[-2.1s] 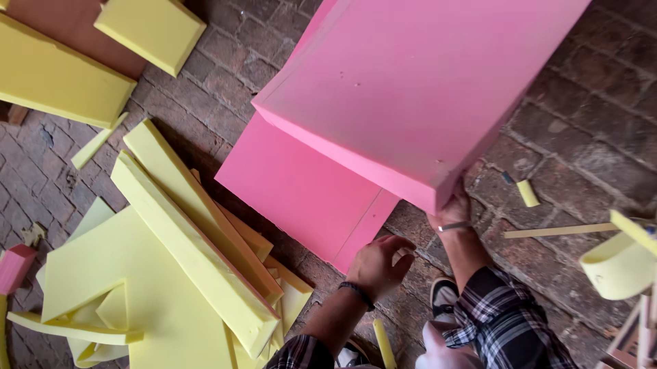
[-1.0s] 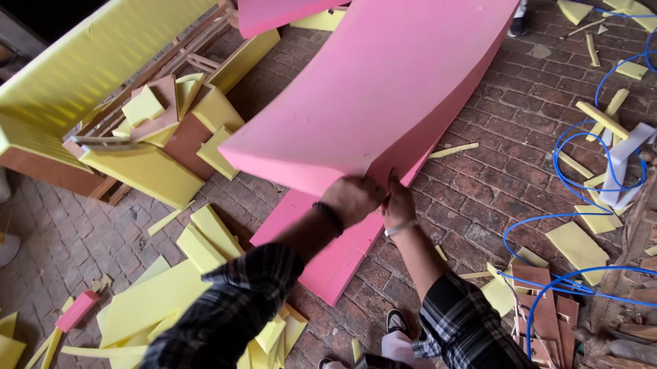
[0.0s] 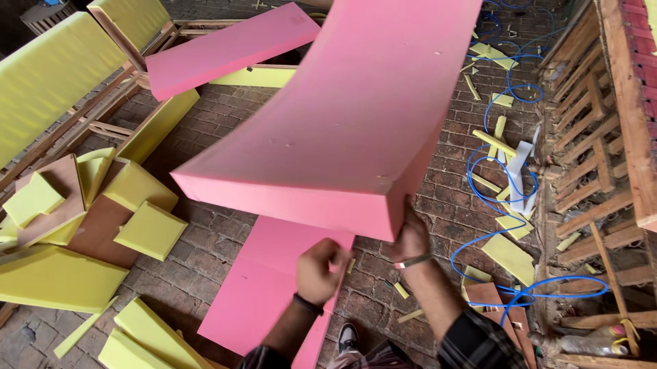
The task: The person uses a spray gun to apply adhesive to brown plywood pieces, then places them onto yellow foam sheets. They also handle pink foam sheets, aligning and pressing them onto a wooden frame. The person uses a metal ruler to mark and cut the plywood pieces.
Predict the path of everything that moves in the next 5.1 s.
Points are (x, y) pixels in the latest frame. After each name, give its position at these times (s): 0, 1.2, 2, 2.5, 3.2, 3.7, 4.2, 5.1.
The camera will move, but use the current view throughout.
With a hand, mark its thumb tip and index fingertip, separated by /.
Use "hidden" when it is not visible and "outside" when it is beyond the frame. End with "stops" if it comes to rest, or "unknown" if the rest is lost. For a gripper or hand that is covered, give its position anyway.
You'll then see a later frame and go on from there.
large pink foam slab: (364, 92) (421, 95) (411, 123) (420, 128) (450, 80) (561, 55) outside outside
left hand: (340, 245)/(340, 241) (371, 246)/(353, 231) (389, 246)/(378, 256) (391, 241)/(376, 247) (310, 143)/(312, 144) (425, 135)/(431, 149) (586, 136)/(579, 152) (591, 147)/(577, 161)
right hand: (407, 198)/(387, 198) (366, 208)/(367, 223) (445, 259)/(419, 284) (458, 254)/(445, 279) (535, 145)/(523, 193) outside outside outside

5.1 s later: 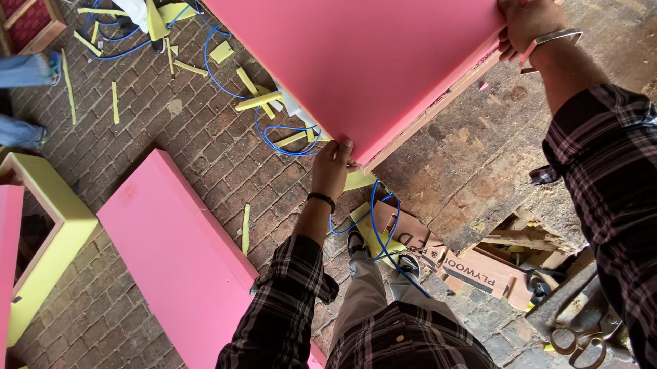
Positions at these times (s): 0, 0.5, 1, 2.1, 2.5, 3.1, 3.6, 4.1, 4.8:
large pink foam slab: (359, 51) (369, 47) (368, 15) outside outside outside outside outside (240, 64)
left hand: (348, 141)/(351, 153) (352, 141)/(354, 153) (362, 153)/(356, 128) (473, 54)/outside (473, 56)/outside outside outside (445, 105)/(449, 53) (388, 163)/(396, 149)
right hand: outside/(503, 33) (505, 9)/(504, 50) (492, 37)/(493, 78) outside/(516, 30) outside outside outside outside (309, 116)/(303, 45)

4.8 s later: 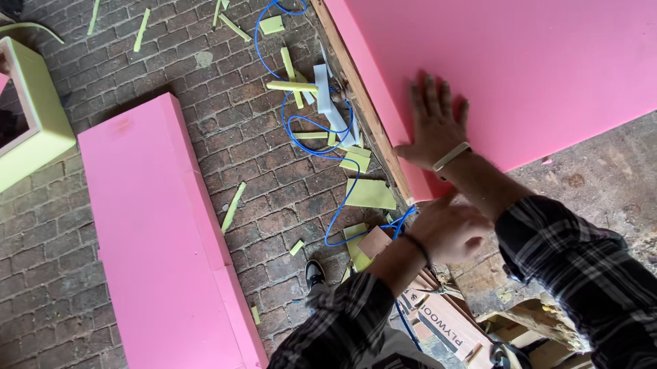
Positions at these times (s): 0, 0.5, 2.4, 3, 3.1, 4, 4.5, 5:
left hand: (473, 233)/(482, 219) (434, 230)/(411, 181) unknown
right hand: (391, 154)/(413, 80) (388, 153)/(386, 90) (366, 187)/(375, 147) (393, 164)/(419, 145) (391, 156)/(419, 141) (341, 168)/(379, 131) (332, 178)/(364, 133) (320, 145)/(360, 103)

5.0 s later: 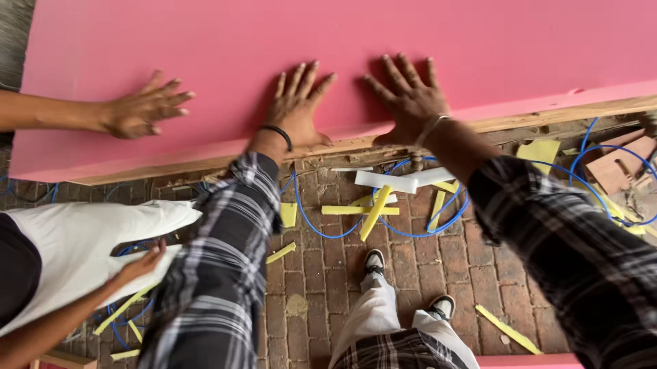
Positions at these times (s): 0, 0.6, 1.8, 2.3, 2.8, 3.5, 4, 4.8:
left hand: (326, 150)/(331, 76) (329, 159)/(328, 97) outside outside outside outside outside outside
right hand: (377, 148)/(371, 75) (373, 141)/(355, 79) outside outside outside outside outside outside

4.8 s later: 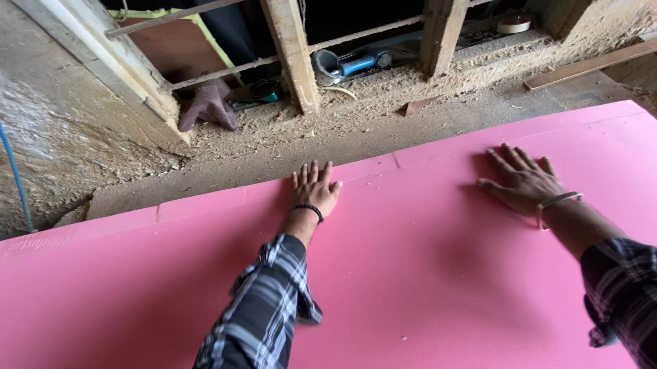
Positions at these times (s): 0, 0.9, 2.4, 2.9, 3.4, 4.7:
left hand: (345, 184)/(332, 160) (448, 190)/(435, 164) (619, 235)/(564, 204) outside outside outside
right hand: (471, 184)/(481, 147) (488, 191)/(484, 158) outside outside outside outside

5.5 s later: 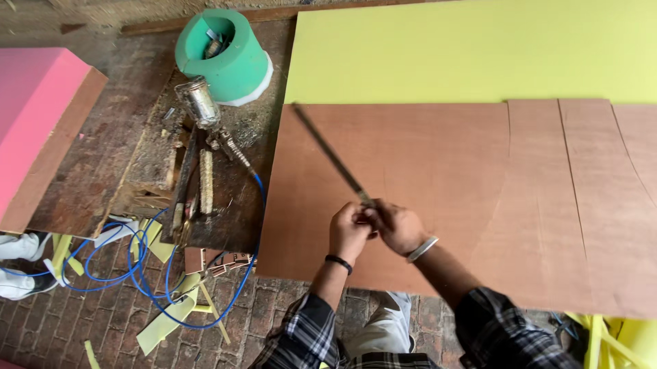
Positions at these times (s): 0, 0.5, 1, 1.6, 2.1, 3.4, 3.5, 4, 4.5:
thin metal ruler-like blade: (334, 159) (344, 95) (308, 103) (357, 110) (454, 109) (506, 122) (513, 126) (573, 135) (593, 155)
left hand: (372, 220)/(372, 211) (371, 133)/(340, 123) (372, 132)/(340, 122) (374, 137)/(343, 126) (357, 144)/(331, 132) (502, 140)/(462, 133) (498, 142)/(459, 135) (492, 147)/(460, 135) (630, 152)/(582, 148)
right hand: (368, 212)/(371, 203) (383, 104)/(376, 90) (344, 106)/(322, 98) (390, 113)/(370, 109) (483, 107)/(468, 99) (542, 127)/(528, 123) (555, 131)/(537, 126) (615, 144)/(600, 133) (652, 159)/(630, 153)

